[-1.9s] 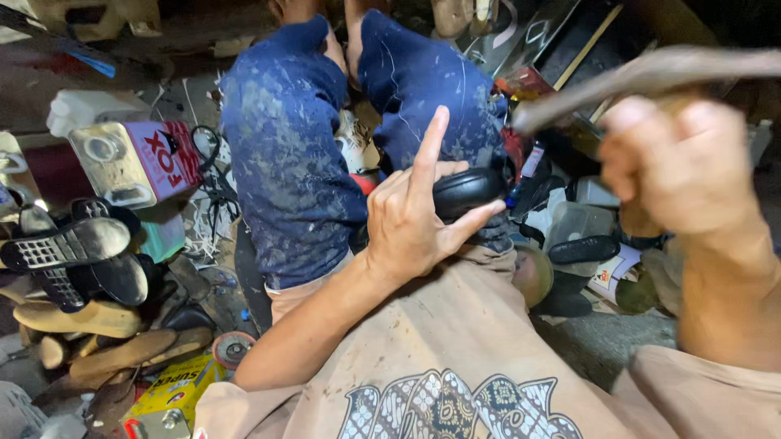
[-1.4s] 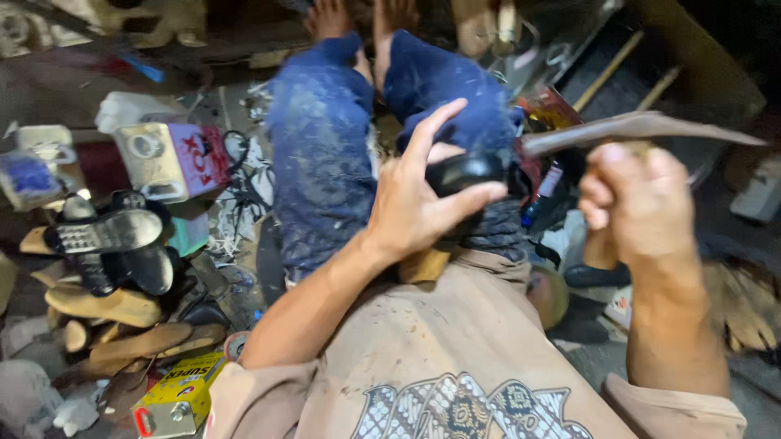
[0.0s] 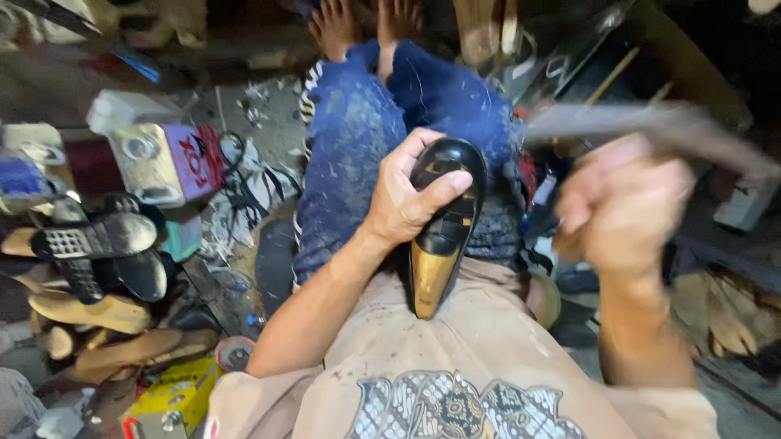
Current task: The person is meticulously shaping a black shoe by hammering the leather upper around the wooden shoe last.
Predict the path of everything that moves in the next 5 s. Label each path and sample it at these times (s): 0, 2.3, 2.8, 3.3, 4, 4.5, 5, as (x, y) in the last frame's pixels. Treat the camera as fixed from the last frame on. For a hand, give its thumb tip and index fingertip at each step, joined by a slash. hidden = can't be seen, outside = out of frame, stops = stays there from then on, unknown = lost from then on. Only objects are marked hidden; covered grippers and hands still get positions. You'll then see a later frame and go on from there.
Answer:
black shoe on wooden last: (441, 219) (422, 191) (419, 189) (423, 180) (419, 176) (414, 180) (428, 189)
cobbler's hammer: (641, 132) (535, 179) (565, 186) (608, 159) (600, 184) (613, 209) (597, 277)
left hand: (462, 181)/(452, 161) (417, 216)/(416, 193) (412, 211)/(423, 194) (414, 209)/(413, 194) (408, 199)/(404, 173) (402, 186)/(419, 175) (399, 172)/(417, 167)
right hand: (620, 148)/(596, 178) (554, 191)/(557, 202) (563, 189)/(543, 208) (563, 175)/(549, 220) (552, 207)/(547, 210) (584, 236)/(557, 233) (555, 277)/(554, 283)

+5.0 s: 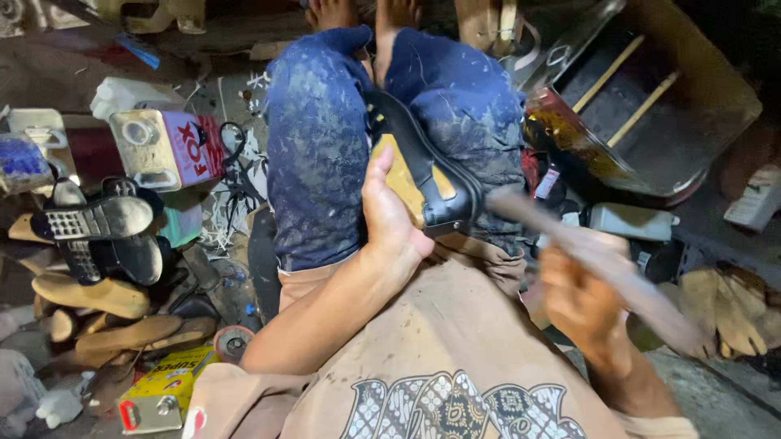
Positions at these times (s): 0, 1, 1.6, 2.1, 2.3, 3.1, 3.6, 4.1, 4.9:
black shoe on wooden last: (422, 168) (443, 184) (442, 162) (427, 152) (366, 175) (401, 145) (404, 127) (401, 128) (394, 128)
cobbler's hammer: (592, 256) (600, 154) (649, 153) (540, 224) (639, 206) (578, 213) (573, 177) (591, 124) (465, 189)
left hand: (392, 149)/(412, 147) (454, 212)/(439, 174) (448, 192)/(424, 144) (426, 178)/(403, 130) (312, 213)/(287, 125) (337, 144)/(326, 125) (344, 126)/(331, 113) (346, 125)/(338, 114) (347, 123)/(339, 114)
right hand: (549, 256)/(548, 263) (571, 183)/(552, 176) (613, 191)/(575, 202) (503, 223)/(499, 232) (603, 210)/(575, 224) (546, 221)/(532, 216) (533, 170)/(523, 193) (571, 125)/(548, 152) (423, 179)/(441, 188)

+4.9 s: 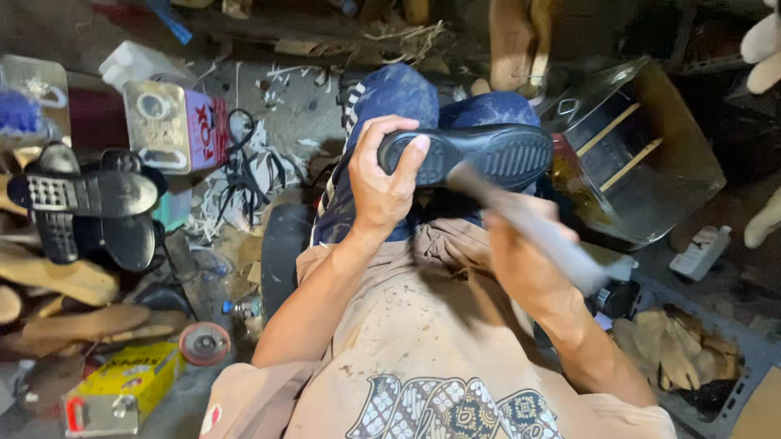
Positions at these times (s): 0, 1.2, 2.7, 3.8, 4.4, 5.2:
black shoe on wooden last: (466, 156) (459, 156) (471, 159) (484, 276) (453, 163) (460, 153)
cobbler's hammer: (525, 222) (661, 223) (567, 235) (699, 371) (594, 311) (566, 278)
left hand: (422, 144)/(412, 134) (356, 141)/(421, 129) (364, 143)/(418, 134) (439, 318)/(469, 247) (444, 144)/(449, 145) (447, 128)/(450, 139)
right hand: (486, 208)/(498, 218) (524, 245)/(514, 222) (522, 221)/(529, 239) (778, 437)/(710, 342) (538, 292)/(548, 253) (515, 247)/(529, 226)

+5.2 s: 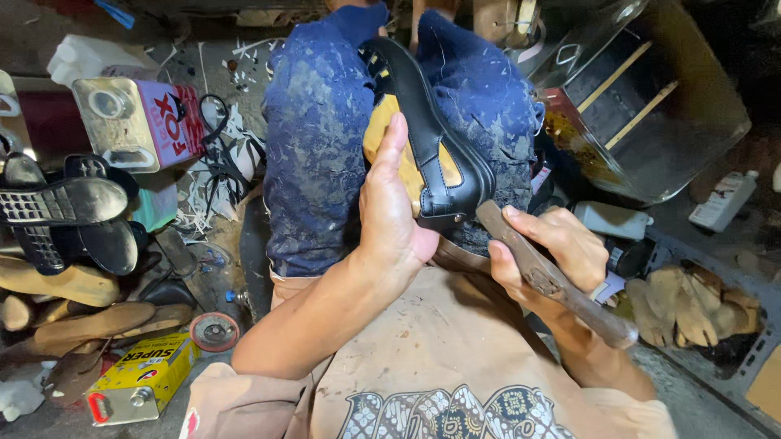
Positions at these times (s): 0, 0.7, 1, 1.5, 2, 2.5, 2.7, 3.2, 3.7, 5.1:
black shoe on wooden last: (425, 137) (426, 143) (429, 145) (425, 145) (431, 133) (431, 131) (433, 129) (439, 123) (440, 129) (437, 209)
cobbler's hammer: (547, 276) (527, 246) (527, 217) (542, 214) (534, 227) (529, 190) (527, 190) (528, 178) (558, 173) (489, 213)
left hand: (404, 111)/(416, 120) (413, 124)/(413, 149) (411, 149)/(419, 137) (420, 157)/(420, 134) (424, 155)/(423, 127) (429, 167)/(423, 132) (438, 163)/(427, 139) (441, 168)/(436, 146) (432, 182)/(424, 136) (433, 187)/(415, 156)
right hand: (489, 242)/(506, 217) (503, 245)/(513, 206) (504, 237)/(513, 209) (506, 244)/(501, 215) (506, 234)/(512, 203) (497, 224)/(494, 198) (498, 217)/(489, 196) (496, 204)/(490, 178) (497, 206)/(491, 183) (470, 253)/(472, 234)

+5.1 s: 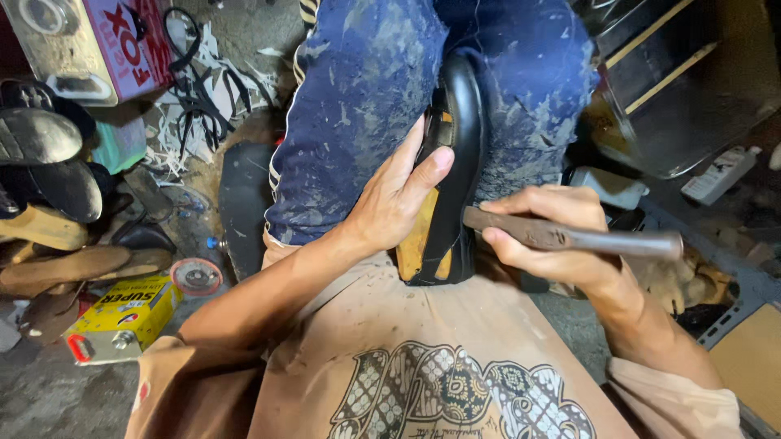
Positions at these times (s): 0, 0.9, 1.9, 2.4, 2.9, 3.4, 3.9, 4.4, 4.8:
black shoe on wooden last: (445, 177) (451, 177) (467, 184) (464, 190) (464, 190) (464, 190) (464, 190) (460, 180) (461, 165)
cobbler's hammer: (555, 237) (587, 256) (602, 224) (486, 227) (486, 235) stops
black rubber sole: (27, 137) (27, 137) (27, 137) (27, 137) (8, 130) (90, 117) outside (643, 64) (648, 60)
left hand: (450, 159)/(427, 113) (473, 160)/(433, 90) (501, 169)/(488, 97) (298, 126)/(277, 67) (17, 146)/(3, 166) outside (735, 293)/outside (456, 230)/(458, 150) (466, 221)/(446, 120)
right hand: (484, 237)/(487, 215) (507, 227)/(510, 203) (560, 221)/(546, 218) (488, 247)/(508, 236) (534, 238)/(537, 219) (652, 382)/(679, 314) (780, 219)/outside (628, 105)/(668, 75) (650, 121)/(664, 117)

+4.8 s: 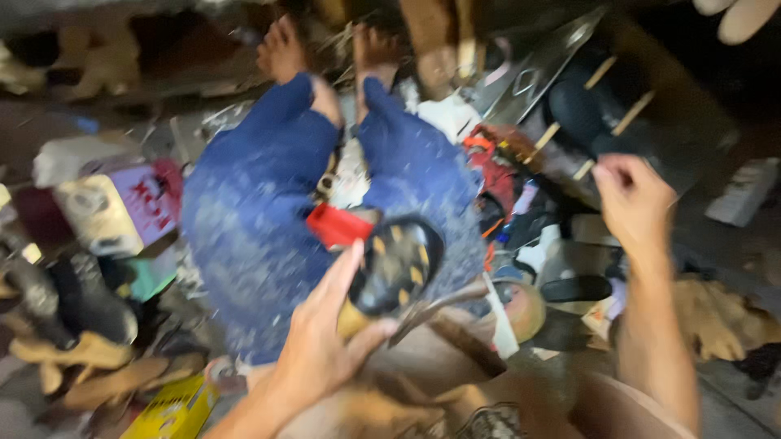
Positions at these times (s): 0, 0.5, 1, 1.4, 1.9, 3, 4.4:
black shoe on wooden last: (384, 278) (369, 285) (358, 303) (352, 308) (354, 298) (360, 292) (363, 282)
cobbler's hammer: (442, 311) (447, 315) (493, 383) (449, 352) (441, 334) (455, 286) (468, 234)
left hand: (391, 331)/(355, 250) (375, 301)/(340, 225) (350, 288)/(330, 204) (334, 289)/(332, 208) (341, 285)/(337, 207) (353, 287)/(341, 207) (352, 289)/(346, 208)
right hand: (592, 185)/(605, 180) (456, 348)/(465, 328) (444, 365)/(462, 316) (400, 322)/(408, 286) (403, 307)/(405, 279) (412, 284)/(414, 254) (428, 253)/(428, 217)

